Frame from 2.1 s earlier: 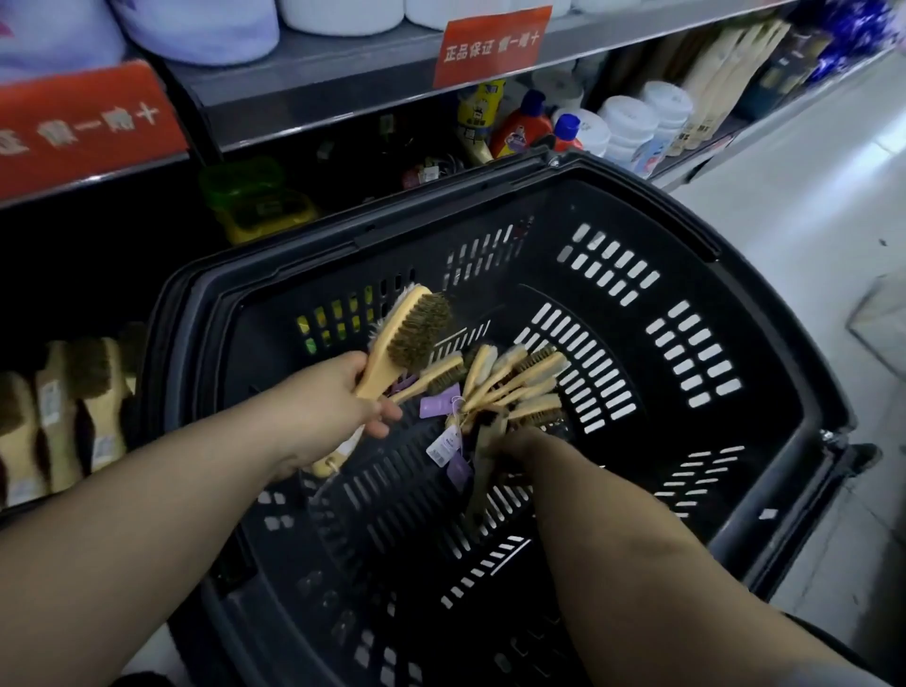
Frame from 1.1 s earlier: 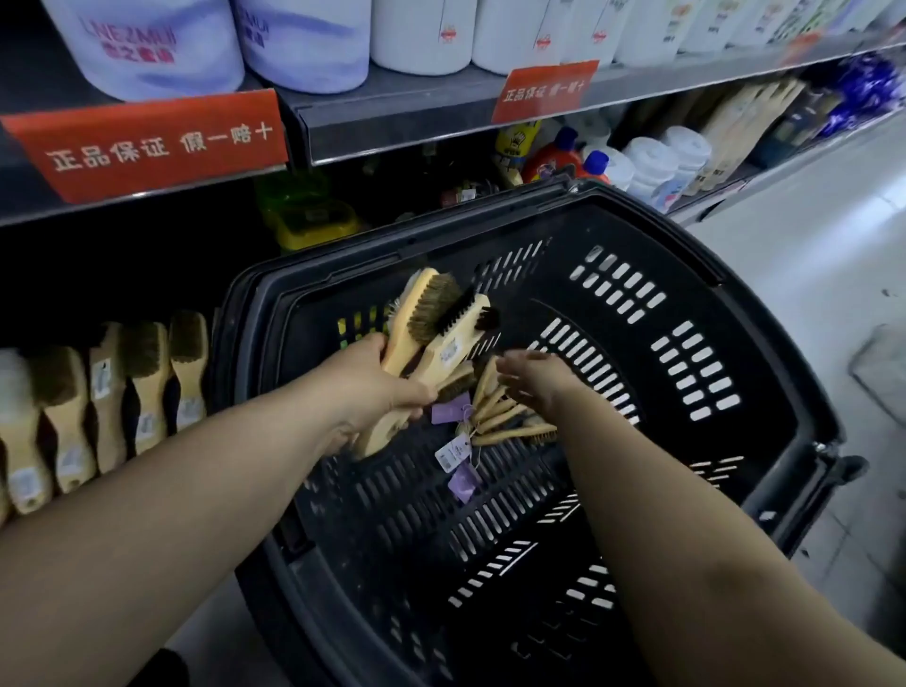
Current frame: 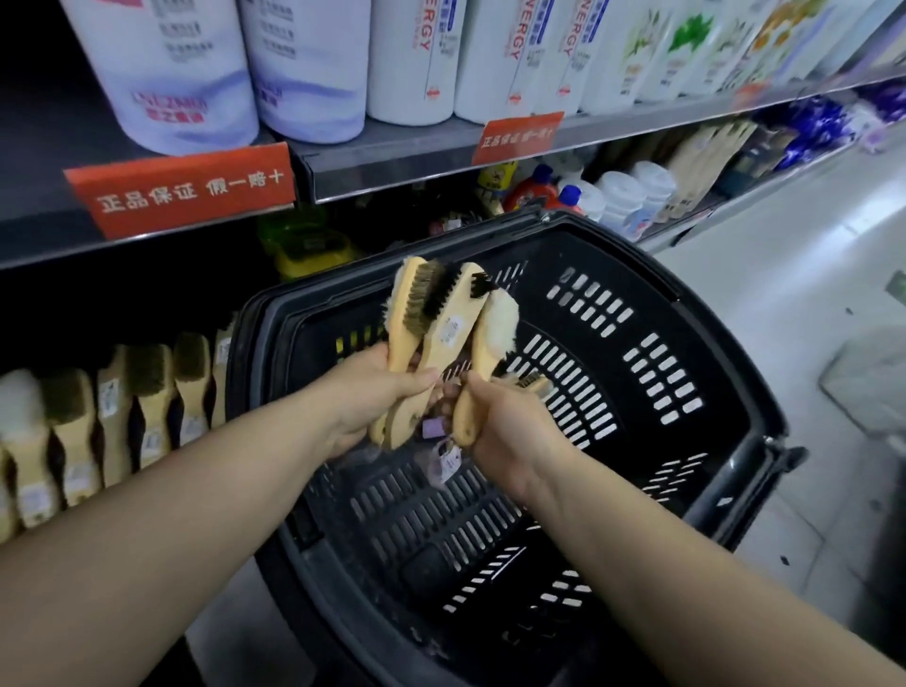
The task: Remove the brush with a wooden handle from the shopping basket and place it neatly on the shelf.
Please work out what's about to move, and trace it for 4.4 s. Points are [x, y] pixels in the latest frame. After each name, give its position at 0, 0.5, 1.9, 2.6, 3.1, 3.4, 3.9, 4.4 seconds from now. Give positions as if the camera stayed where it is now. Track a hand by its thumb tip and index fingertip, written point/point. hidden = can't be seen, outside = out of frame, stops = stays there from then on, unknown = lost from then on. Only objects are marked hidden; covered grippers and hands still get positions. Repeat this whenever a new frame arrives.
wooden double-sided shoe brush: [401, 340] [364, 368] [366, 377] [356, 367] [356, 351] [352, 363] [343, 357] [9, 499]
flat wooden brush with black bristles: [439, 351] [414, 362] [402, 363] [393, 357] [389, 354] [387, 371] [380, 367] [98, 463]
wooden double-sided shoe brush: [484, 361] [481, 375] [446, 371] [431, 359] [434, 355] [430, 361] [423, 369] [48, 500]
wooden double-sided shoe brush: hidden hidden hidden hidden hidden hidden [489, 367] [245, 399]
left hand: [438, 378]/[439, 366] [423, 399]/[420, 367] [432, 391]/[432, 376] [445, 411]/[421, 357] [428, 416]/[412, 378] [420, 425]/[416, 414] [417, 417]/[407, 410] [183, 500]/[201, 473]
right hand: [461, 379]/[438, 375] [440, 381]/[402, 380] [432, 356]/[417, 348] [424, 352]/[408, 349] unknown

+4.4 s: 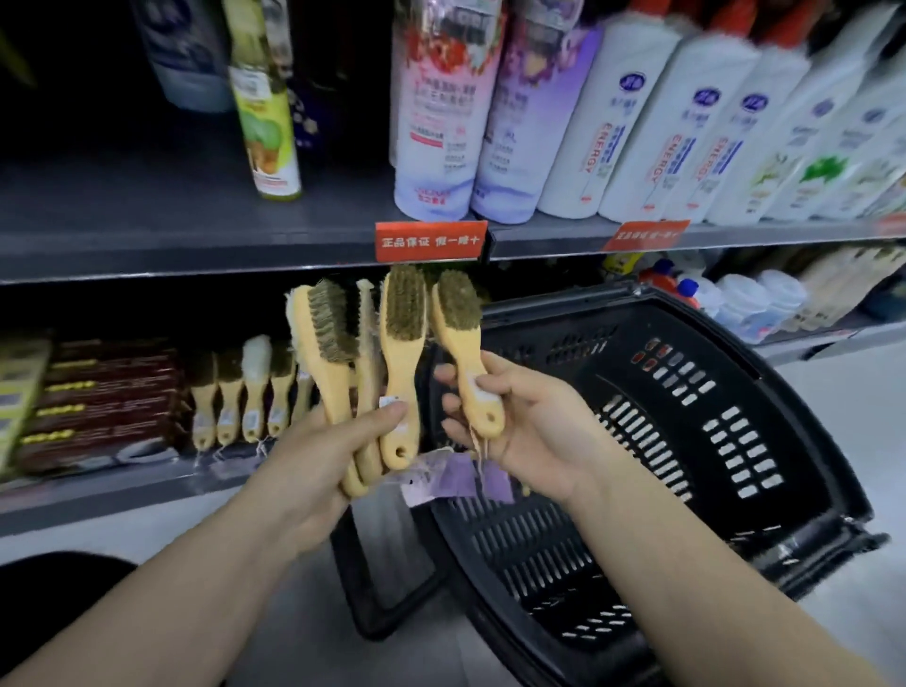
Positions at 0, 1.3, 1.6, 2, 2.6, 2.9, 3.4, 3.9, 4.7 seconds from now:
wooden double-sided shoe brush: [330, 380] [17, 403] [31, 403] [52, 393] [57, 394] [64, 385] [98, 378] [150, 375] [275, 369]
flat wooden brush with black bristles: [368, 375] [92, 405] [101, 403] [126, 390] [144, 382] [245, 372] [274, 375] [263, 376] [265, 368]
wooden double-sided shoe brush: [402, 361] [101, 382] [111, 381] [232, 369] [221, 380] stops
wooden double-sided shoe brush: [466, 351] [197, 384] stops
left hand: [406, 407]/[407, 401] [121, 415]/[106, 419] [129, 412]/[115, 418] [140, 399]/[125, 400] [131, 398]/[118, 395] [122, 394]/[127, 390] [109, 388]/[122, 380] [159, 390]/[156, 373] [259, 392]/[262, 368]
right hand: [468, 384]/[439, 359] [199, 414]/[199, 407] [155, 371]/[147, 390] [225, 379]/[234, 377] [167, 369]/[156, 383] [223, 378]/[222, 380] [254, 388]/[260, 392] [245, 371]/[241, 378] [270, 389]/[287, 375]

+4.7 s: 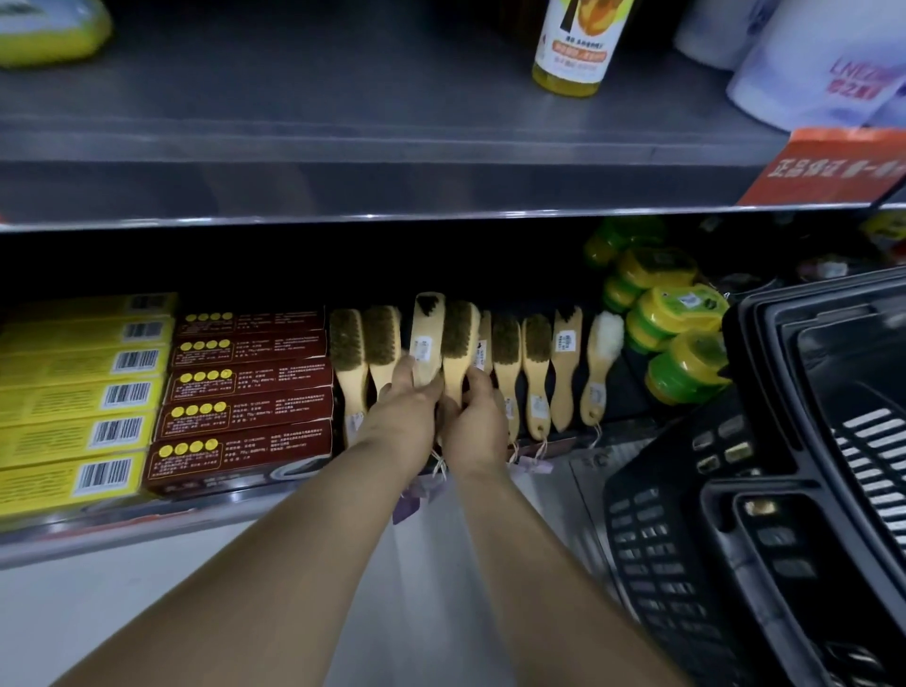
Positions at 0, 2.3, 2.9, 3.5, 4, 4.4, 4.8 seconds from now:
wooden double-sided shoe brush: [456, 361] [615, 382] stops
flat wooden brush with black bristles: [425, 354] [633, 370] stops
wooden double-sided shoe brush: hidden [777, 437] [844, 395] [883, 390] outside outside outside
wooden double-sided shoe brush: hidden hidden hidden [825, 496] outside outside outside
left hand: [442, 392]/[436, 357] [816, 408]/[830, 415] [833, 448]/[835, 435] [869, 391]/[870, 436] outside outside outside
right hand: [448, 387]/[461, 367] [713, 435]/[718, 441] [840, 427]/[832, 427] [841, 542]/[852, 544] outside outside outside

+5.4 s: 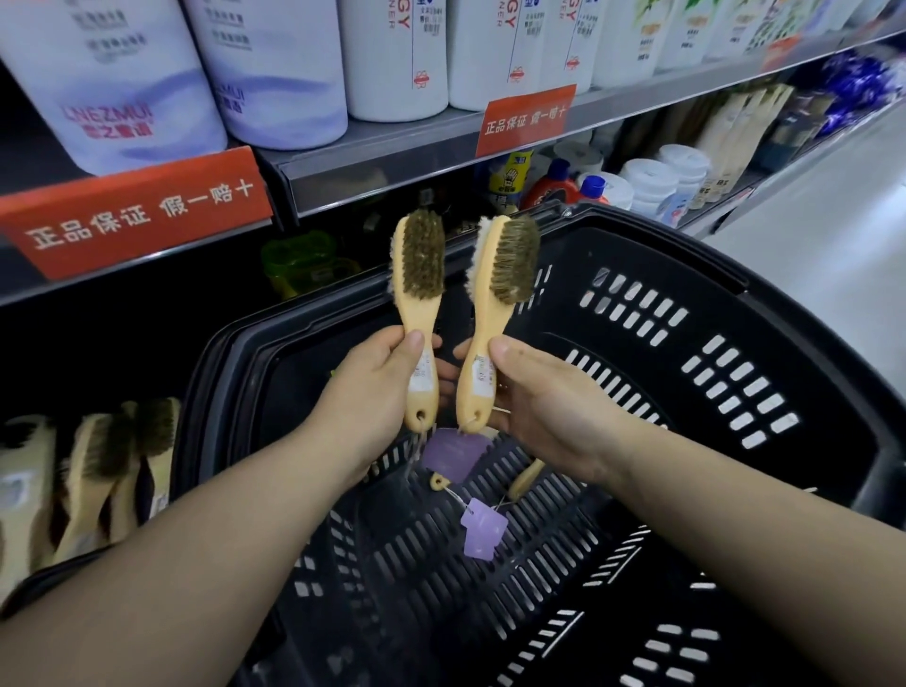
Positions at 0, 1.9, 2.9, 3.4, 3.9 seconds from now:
wooden double-sided shoe brush: [418, 314] [417, 310] [415, 300] [432, 316] [435, 306]
wooden double-sided shoe brush: [491, 319] [448, 323] [454, 308] [470, 333] [469, 327]
wooden double-sided shoe brush: [462, 456] [473, 437] [477, 343] [493, 361] [488, 356]
left hand: [416, 329]/[445, 343] [420, 338]/[434, 337] [490, 397]/[455, 325] [483, 398]/[457, 351] [481, 377]/[459, 341]
right hand: [484, 340]/[450, 359] [467, 418]/[461, 427] [476, 340]/[462, 336] unknown

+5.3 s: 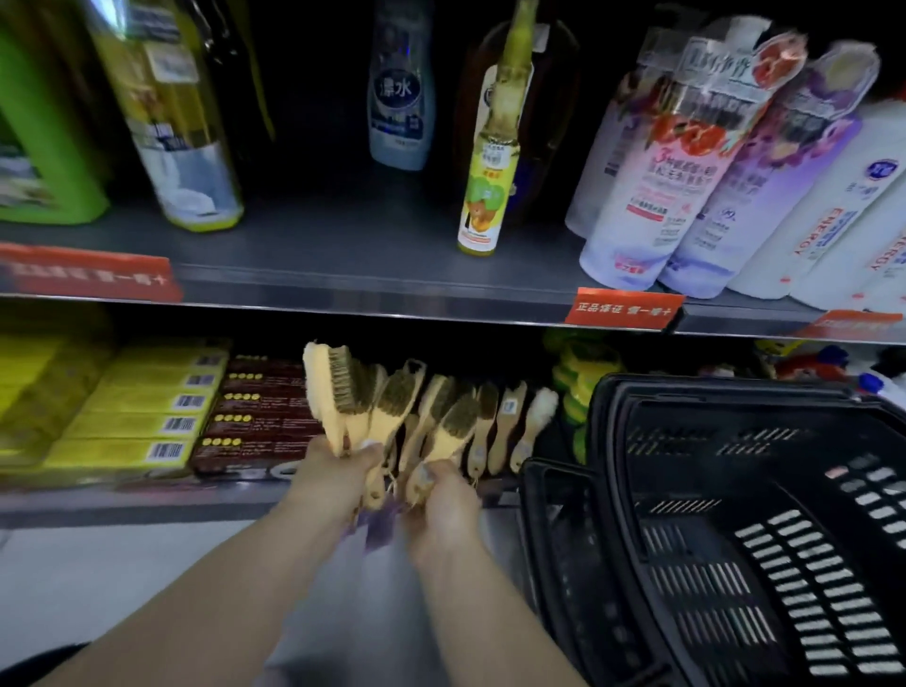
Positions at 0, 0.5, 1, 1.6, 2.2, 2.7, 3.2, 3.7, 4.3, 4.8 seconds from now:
wooden double-sided shoe brush: [330, 411] [346, 378] [375, 405] [405, 409] [390, 410] [410, 420] [412, 425] [429, 427] [530, 412] [529, 425]
wooden double-sided shoe brush: [358, 418] [368, 386] [397, 405] [430, 409] [414, 414] [434, 422] [519, 407] [504, 423] stops
wooden double-sided shoe brush: [388, 422] [388, 394] [418, 404] [460, 414] [485, 417] [475, 415] stops
wooden double-sided shoe brush: [444, 443] [468, 416] [457, 417] stops
left hand: [376, 440]/[360, 442] [389, 397]/[385, 398] [411, 420]/[409, 409] [423, 422]/[435, 419] [414, 428]/[416, 420] [436, 439]/[439, 431] [420, 429]/[439, 422] [433, 448]/[444, 437] [418, 422]/[417, 408] [425, 439]/[415, 428]
right hand: [419, 470]/[402, 460] [459, 439]/[474, 423] [452, 442]/[463, 420] [439, 438]/[433, 438] [493, 435]/[491, 429] [465, 429]/[456, 426] [505, 434]/[503, 426] [500, 447]/[508, 432] [515, 436]/[516, 432] [522, 447]/[531, 442]

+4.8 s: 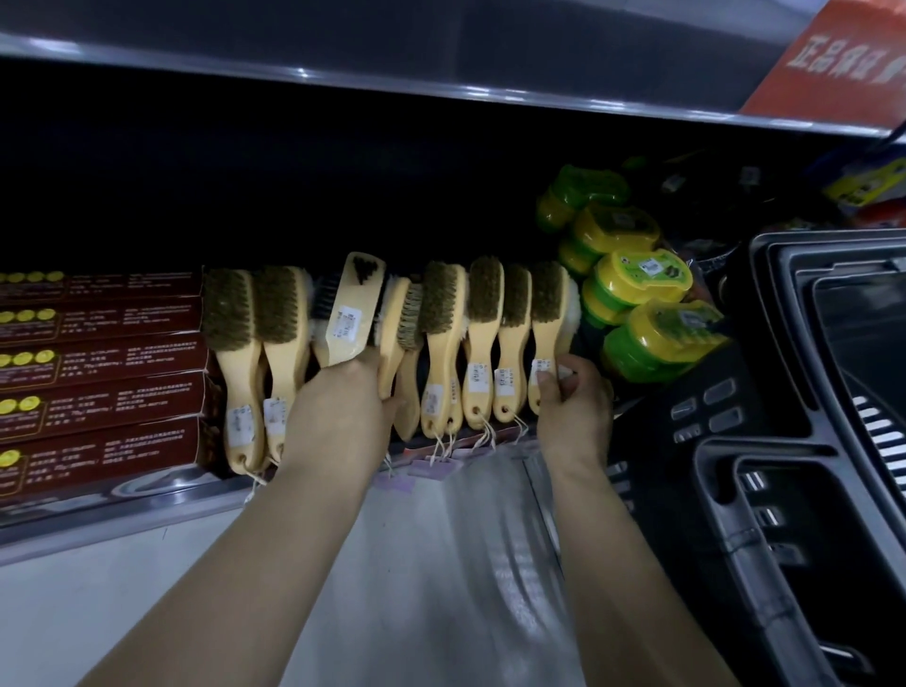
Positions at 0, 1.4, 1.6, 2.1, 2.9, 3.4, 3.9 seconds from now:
left hand: [399, 383]/[379, 368] [347, 443]/[344, 420] [338, 448]/[335, 425] [128, 477]/[81, 365] outside outside unknown
right hand: [547, 372]/[556, 362] [449, 357]/[454, 342] [442, 366]/[449, 364] [175, 447]/[195, 392] outside outside outside

